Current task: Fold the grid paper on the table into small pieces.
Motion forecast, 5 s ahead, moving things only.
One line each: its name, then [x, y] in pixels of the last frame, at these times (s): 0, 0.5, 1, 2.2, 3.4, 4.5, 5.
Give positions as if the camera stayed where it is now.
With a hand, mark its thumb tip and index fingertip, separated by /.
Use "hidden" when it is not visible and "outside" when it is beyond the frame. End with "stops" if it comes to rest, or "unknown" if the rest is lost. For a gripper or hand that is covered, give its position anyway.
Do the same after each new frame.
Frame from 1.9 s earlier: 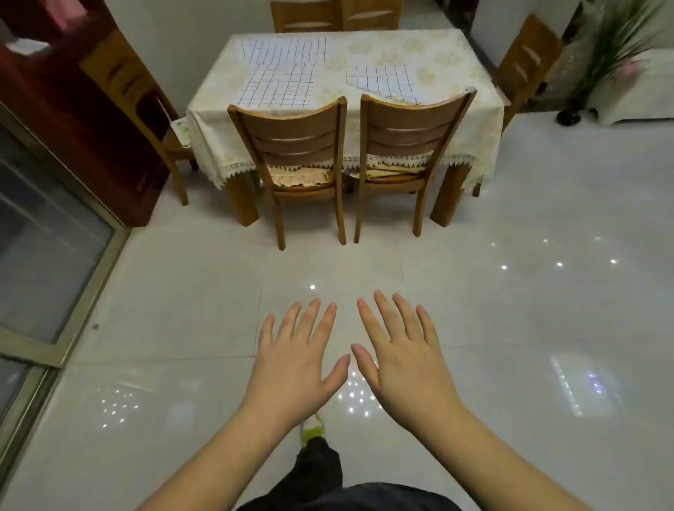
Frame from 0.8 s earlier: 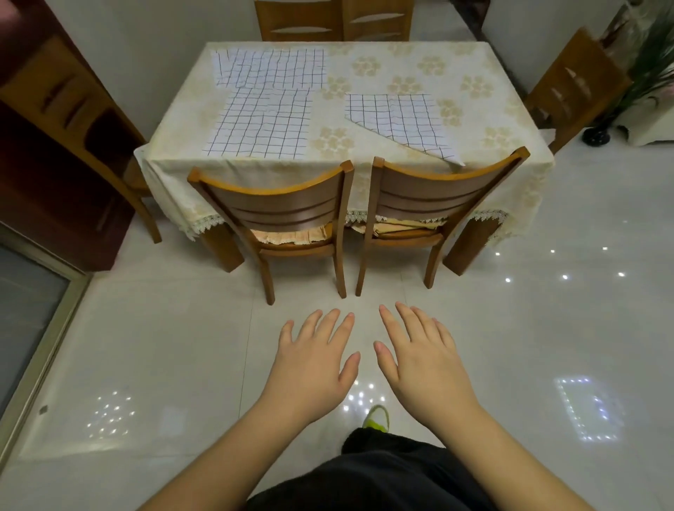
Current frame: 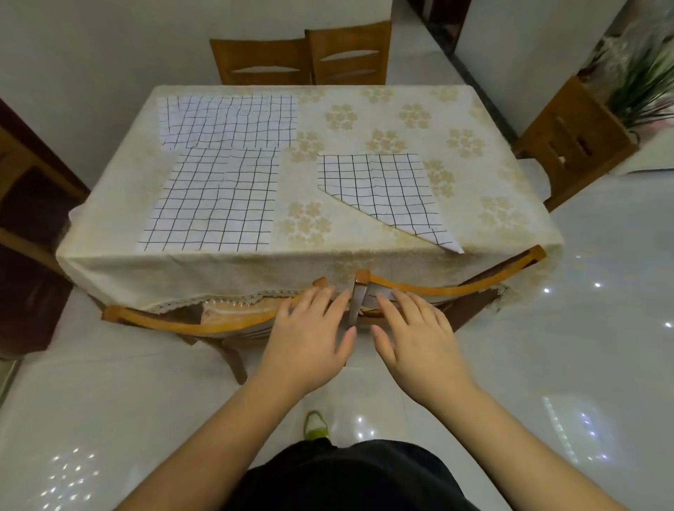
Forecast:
white grid paper: [386, 192] [386, 192] [386, 192] [385, 182] [434, 157] [384, 147] [373, 164]
left hand: [353, 326]/[346, 290] [368, 232]/[369, 206] [390, 197]/[388, 178] [355, 204]/[353, 193] [394, 184]/[396, 180] [343, 107]/[345, 108] [327, 164]/[329, 164]
right hand: [378, 328]/[386, 302] [384, 234]/[393, 223] [412, 192]/[414, 178] [428, 174]/[434, 166] [465, 106]/[464, 103] [458, 117]/[457, 118] [433, 190]/[428, 184]

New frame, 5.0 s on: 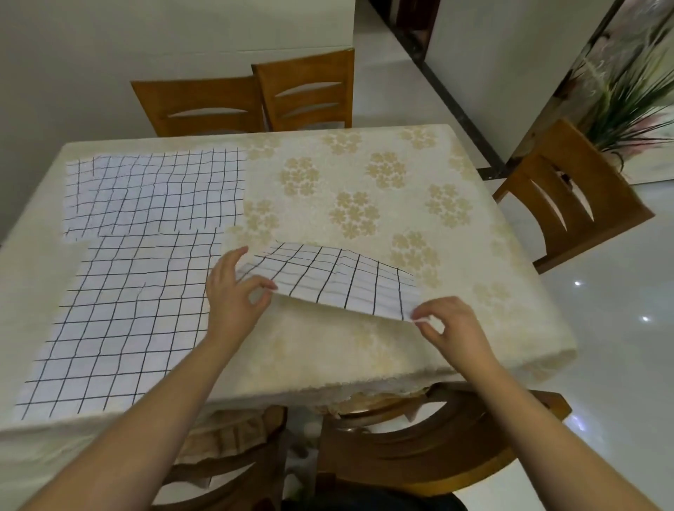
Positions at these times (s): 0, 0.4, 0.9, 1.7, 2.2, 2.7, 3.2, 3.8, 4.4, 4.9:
white grid paper: [335, 279] [333, 314] [337, 311] [367, 324] [368, 328] [363, 330] [359, 330] [357, 324] [344, 335] [323, 341]
left hand: [271, 290]/[273, 291] [268, 337]/[275, 326] [277, 318]/[271, 297] [376, 383]/[394, 356] [332, 332]/[330, 312] [335, 320]/[325, 319] [327, 323]/[322, 316] [319, 316]/[320, 306] [311, 308]/[313, 302] [292, 313]/[288, 298]
right hand: [417, 324]/[410, 319] [390, 371]/[378, 365] [367, 348]/[361, 327] [418, 339]/[410, 325] [412, 336]/[416, 327] [397, 330]/[407, 329] [391, 332]/[395, 331] [394, 325]/[387, 319] [394, 312]/[383, 305] [359, 328]/[352, 326]

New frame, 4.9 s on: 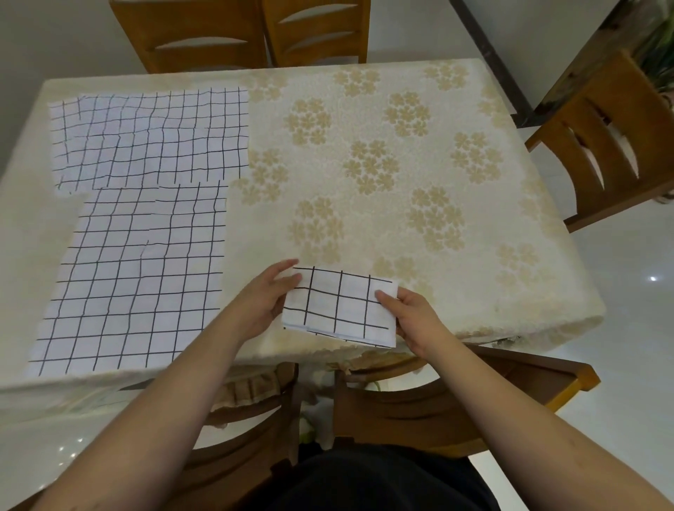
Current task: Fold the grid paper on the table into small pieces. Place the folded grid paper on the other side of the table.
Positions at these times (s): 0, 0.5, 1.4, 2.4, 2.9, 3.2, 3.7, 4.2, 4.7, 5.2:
white grid paper: [340, 307] [335, 319] [422, 404] outside outside outside outside outside outside outside
left hand: [307, 278]/[301, 260] [298, 312]/[301, 303] [370, 369]/[377, 373] outside outside outside outside outside outside outside
right hand: [378, 293]/[370, 291] [375, 310]/[368, 309] [481, 420]/[469, 414] outside outside outside outside outside outside outside

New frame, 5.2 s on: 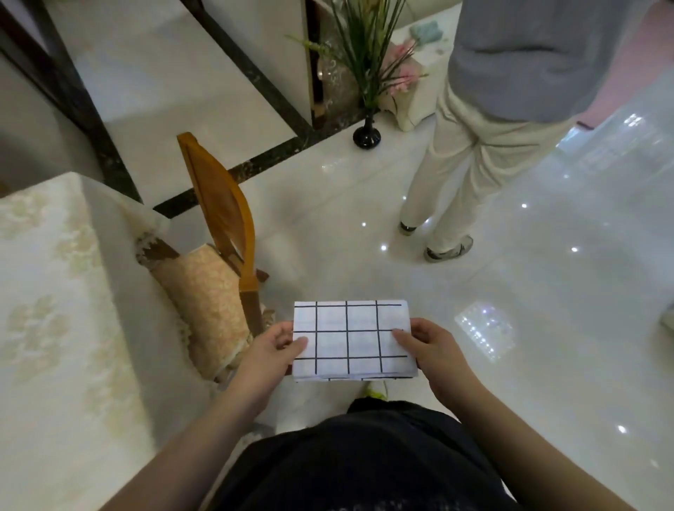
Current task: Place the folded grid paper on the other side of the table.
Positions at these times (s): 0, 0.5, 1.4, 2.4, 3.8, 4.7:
white grid paper: [353, 339] [346, 233] [292, 118] [196, 67] [30, 137] [0, 219]
left hand: [305, 335]/[310, 325] [300, 229]/[305, 230] [252, 119]/[258, 121] [161, 69]/[167, 74] [32, 153]/[35, 154] [29, 207]/[38, 211]
right hand: [395, 331]/[391, 330] [382, 217]/[378, 216] [313, 94]/[310, 95] [204, 40]/[202, 43] [0, 110]/[2, 115] outside

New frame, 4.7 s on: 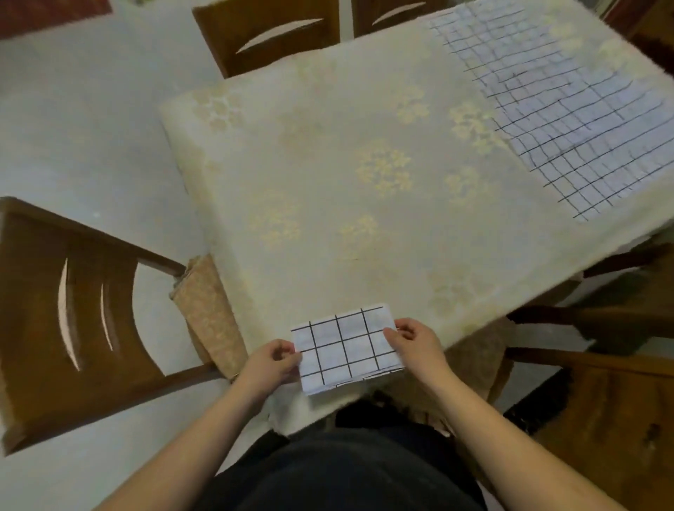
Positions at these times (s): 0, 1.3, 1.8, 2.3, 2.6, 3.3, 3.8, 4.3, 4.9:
white grid paper: [347, 348] [338, 330] [336, 330] [344, 325] [344, 325] [344, 325] [344, 325] hidden hidden
left hand: [301, 355]/[298, 354] [335, 337]/[316, 310] [336, 339]/[318, 304] [298, 372]/[281, 354] [258, 411]/[239, 378] outside outside outside outside
right hand: [385, 328]/[389, 323] [339, 326]/[339, 294] [341, 327]/[338, 295] [330, 358]/[326, 335] [285, 393]/[289, 366] outside outside outside outside

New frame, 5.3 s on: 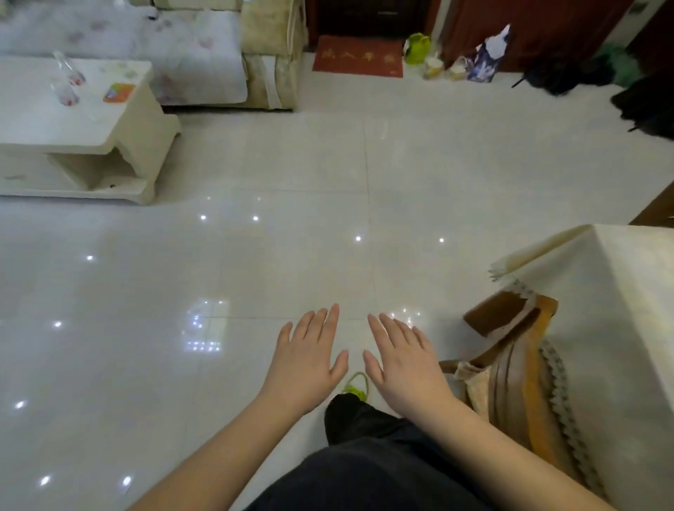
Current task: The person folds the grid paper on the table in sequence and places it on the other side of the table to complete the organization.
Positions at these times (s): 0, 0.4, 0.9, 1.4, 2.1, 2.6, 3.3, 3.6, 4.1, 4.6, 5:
left hand: [345, 349]/[333, 302] [365, 239]/[357, 210] [366, 148]/[366, 132] [440, 110]/[440, 111] [527, 55]/[530, 64] [571, 31]/[575, 44] [658, 45]/[653, 54] outside outside outside outside
right hand: [364, 348]/[371, 310] [385, 234]/[392, 212] [380, 151]/[394, 147] [452, 120]/[463, 122] [528, 79]/[539, 83] [569, 52]/[580, 60] [668, 56]/[669, 71] outside outside outside outside

